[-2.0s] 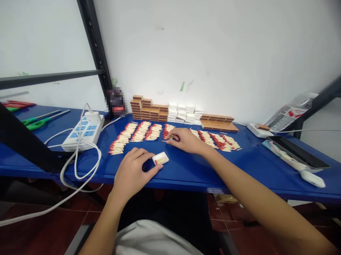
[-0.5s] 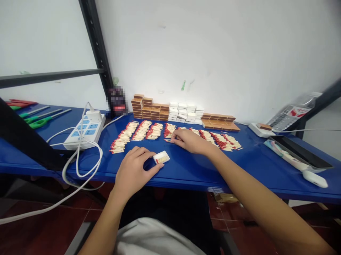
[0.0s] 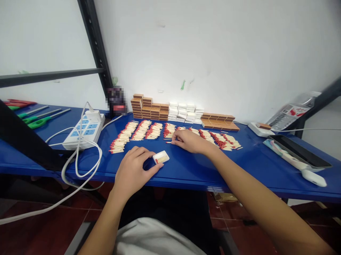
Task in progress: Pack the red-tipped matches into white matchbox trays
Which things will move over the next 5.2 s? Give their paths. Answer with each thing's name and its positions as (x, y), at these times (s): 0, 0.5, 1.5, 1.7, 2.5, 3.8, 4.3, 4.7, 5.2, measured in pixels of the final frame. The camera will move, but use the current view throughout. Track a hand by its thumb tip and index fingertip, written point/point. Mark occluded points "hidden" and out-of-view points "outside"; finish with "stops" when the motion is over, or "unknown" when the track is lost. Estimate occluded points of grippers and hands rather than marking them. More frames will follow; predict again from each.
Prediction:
red-tipped match: hidden hidden (168, 139) (167, 141) (160, 154) hidden hidden hidden hidden
red-tipped match: hidden hidden hidden hidden hidden (167, 140) (166, 141) (166, 142) (161, 153)
right hand: (173, 142)/(175, 144) (164, 155)/(164, 157) (171, 139)/(170, 141) (170, 140)/(169, 142) (163, 150)/(164, 152) (170, 140)/(170, 142) (168, 140)/(170, 142) (168, 142)/(168, 142) (165, 149)/(167, 151)

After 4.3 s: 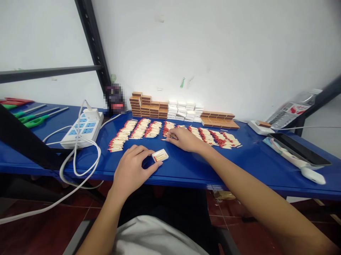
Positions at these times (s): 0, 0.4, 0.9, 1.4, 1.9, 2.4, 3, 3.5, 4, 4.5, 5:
red-tipped match: (165, 140) (165, 141) (160, 152) hidden hidden hidden hidden hidden hidden hidden hidden
red-tipped match: hidden hidden hidden hidden (171, 138) (170, 139) (159, 154) hidden hidden hidden hidden
right hand: (168, 139)/(169, 141) (167, 140)/(168, 140) (164, 148)/(166, 150) (172, 135)/(172, 138) (175, 137)/(175, 140) (174, 137)/(173, 140) (162, 154)/(163, 156) (175, 136)/(176, 138) (176, 135)/(176, 138) (177, 134)/(179, 136) (178, 141)/(179, 143)

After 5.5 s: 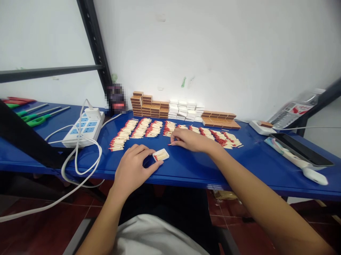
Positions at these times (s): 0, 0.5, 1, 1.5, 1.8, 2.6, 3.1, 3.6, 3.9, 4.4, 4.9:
red-tipped match: (172, 145) (159, 156) hidden hidden hidden hidden hidden hidden hidden hidden hidden
red-tipped match: hidden hidden hidden (167, 138) (166, 136) (161, 152) (160, 153) hidden hidden hidden hidden
red-tipped match: hidden hidden hidden hidden hidden hidden hidden hidden (171, 137) (161, 152) hidden
right hand: (172, 142)/(174, 144) (161, 155)/(163, 156) (176, 136)/(175, 137) (169, 137)/(169, 139) (168, 136)/(168, 138) (164, 148)/(166, 150) (164, 152)/(167, 153) (172, 134)/(175, 136) (174, 136)/(175, 139) (167, 149)/(168, 152) (171, 137)/(171, 138)

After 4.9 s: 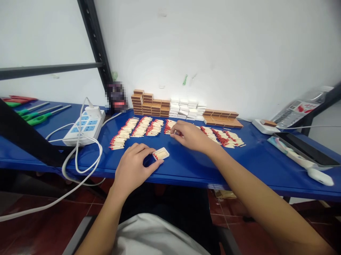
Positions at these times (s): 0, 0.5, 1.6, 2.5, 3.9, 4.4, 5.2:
red-tipped match: hidden hidden (170, 134) (171, 135) (166, 139) (161, 151) hidden
right hand: (171, 135)/(171, 137) (172, 135)/(174, 137) (174, 132)/(173, 134) (175, 134)/(176, 136) (168, 137)/(171, 141) (164, 148)/(166, 151) (172, 137)/(174, 140)

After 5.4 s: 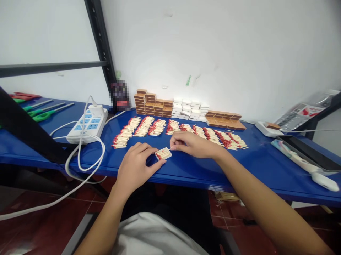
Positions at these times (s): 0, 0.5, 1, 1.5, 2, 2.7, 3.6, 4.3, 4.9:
left hand: (164, 159)/(160, 153) (164, 160)/(160, 154) (164, 160)/(160, 155) (163, 160)/(159, 147) (162, 161)/(160, 138) (161, 160)/(161, 141) stops
right hand: (170, 147)/(173, 149) (162, 155)/(163, 155) (163, 155)/(160, 156) (163, 153)/(155, 156) (164, 150)/(159, 152) (168, 146)/(170, 148) (165, 147)/(167, 149) (178, 135)/(179, 138) (177, 136)/(177, 139)

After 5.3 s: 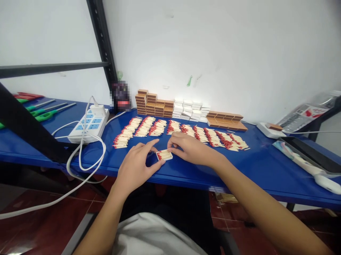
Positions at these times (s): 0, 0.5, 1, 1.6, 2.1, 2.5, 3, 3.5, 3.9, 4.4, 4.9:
red-tipped match: hidden hidden hidden (172, 136) (165, 150) hidden hidden hidden hidden hidden hidden
red-tipped match: hidden hidden hidden hidden hidden hidden hidden hidden (173, 135) (172, 137) (165, 153)
right hand: (169, 149)/(171, 151) (174, 136)/(173, 137) (176, 134)/(177, 137) (176, 135)/(177, 138) (168, 149)/(170, 151) (173, 139)/(172, 141) (177, 135)/(175, 135) (177, 135)/(174, 135) (176, 135)/(174, 136) (176, 137)/(177, 140) (169, 150)/(170, 153)

